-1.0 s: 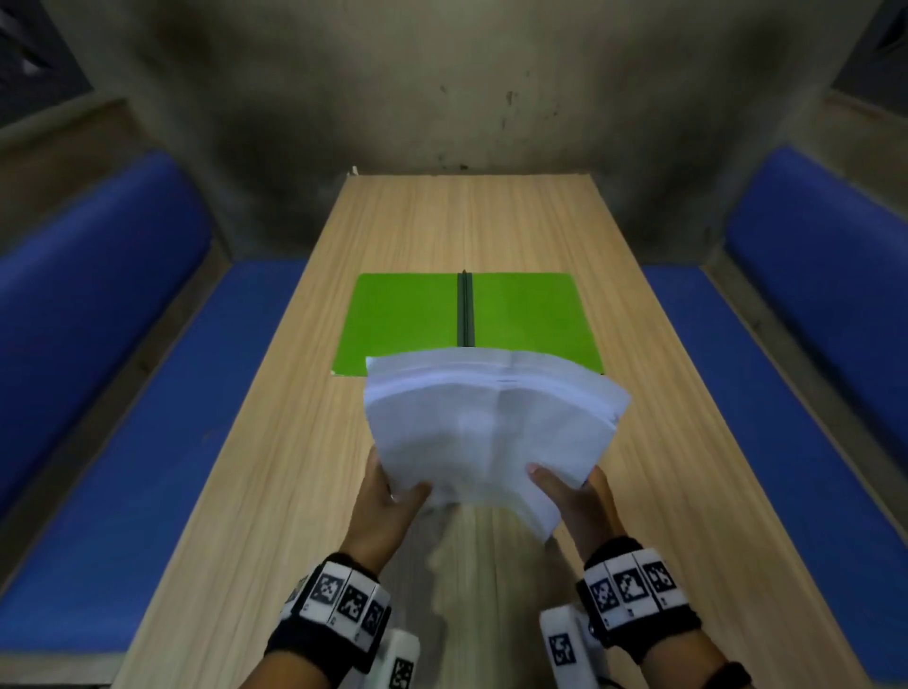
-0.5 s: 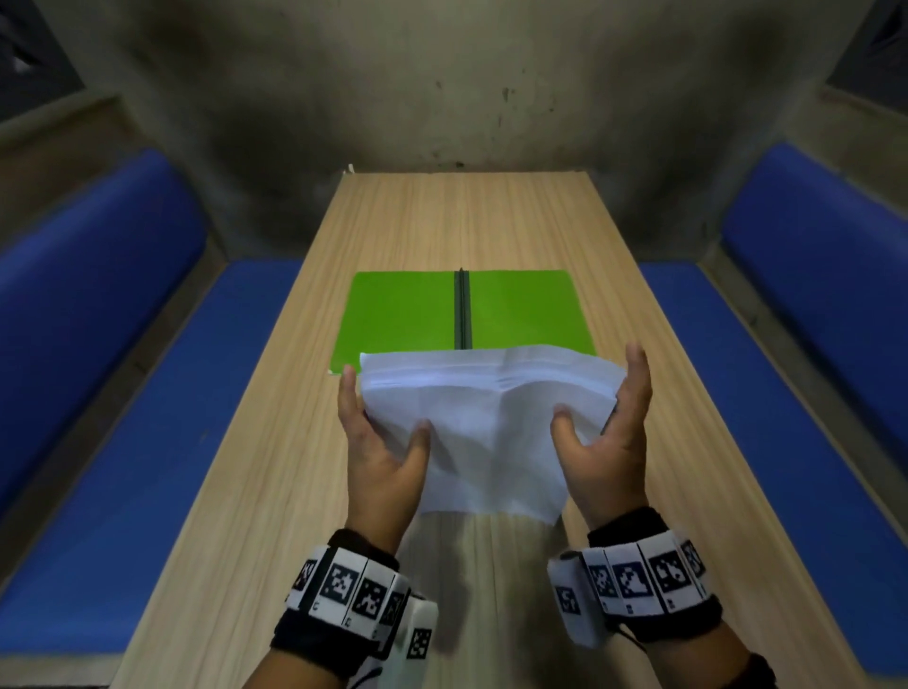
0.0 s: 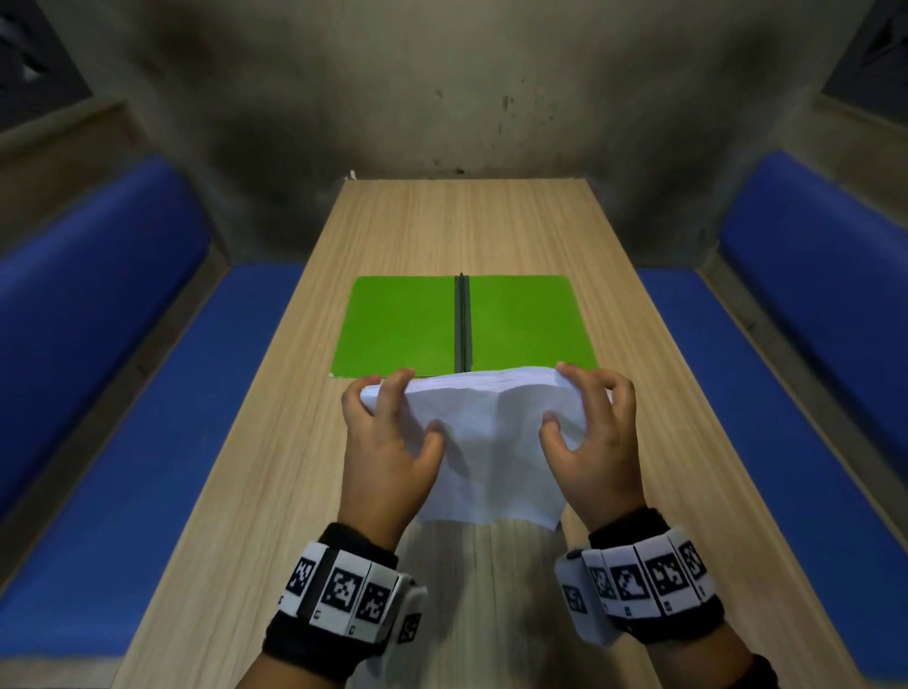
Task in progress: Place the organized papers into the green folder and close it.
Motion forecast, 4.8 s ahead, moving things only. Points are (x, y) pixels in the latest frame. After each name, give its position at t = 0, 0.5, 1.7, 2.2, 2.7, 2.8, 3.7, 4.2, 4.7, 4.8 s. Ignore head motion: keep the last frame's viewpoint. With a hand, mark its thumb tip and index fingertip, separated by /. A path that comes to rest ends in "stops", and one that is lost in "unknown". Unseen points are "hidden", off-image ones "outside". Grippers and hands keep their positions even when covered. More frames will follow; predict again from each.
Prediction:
stack of white papers: (490, 446) (487, 451) (556, 430) (580, 440) (605, 451) (584, 472) (526, 529) (531, 529) (558, 532) hidden
green folder: (463, 324) (463, 324) (463, 324) (464, 321) (457, 444) (454, 482) (438, 534) (440, 535) (505, 527) (527, 528)
left hand: (438, 423)/(414, 367) (439, 453)/(402, 407) (485, 403)/(477, 408) (487, 385)/(470, 363) (496, 546)/(467, 512) (484, 598)/(458, 588) (287, 580)/(230, 581) (250, 565)/(243, 577) (483, 508)/(491, 521) (506, 543)/(502, 537)
right hand: (555, 414)/(557, 367) (544, 437)/(559, 405) (596, 474)/(596, 447) unknown

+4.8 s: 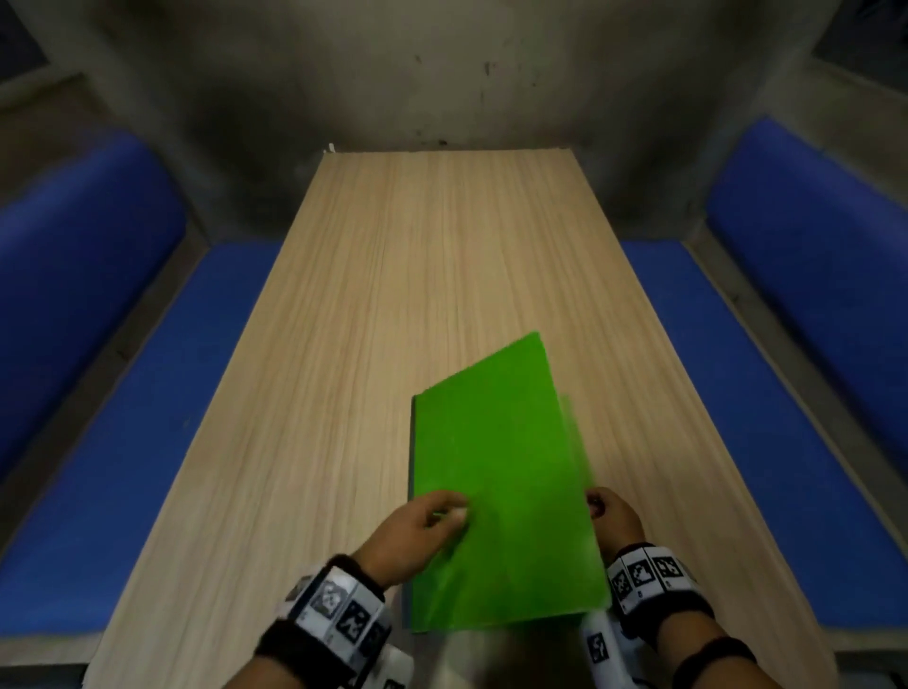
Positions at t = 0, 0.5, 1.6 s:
green folder: (499, 494) (513, 502) (307, 501)
left hand: (476, 509)/(474, 504) (460, 567)/(463, 516) (229, 524)/(219, 524)
right hand: (577, 520)/(578, 503) (603, 499)/(601, 503) (388, 545)/(411, 539)

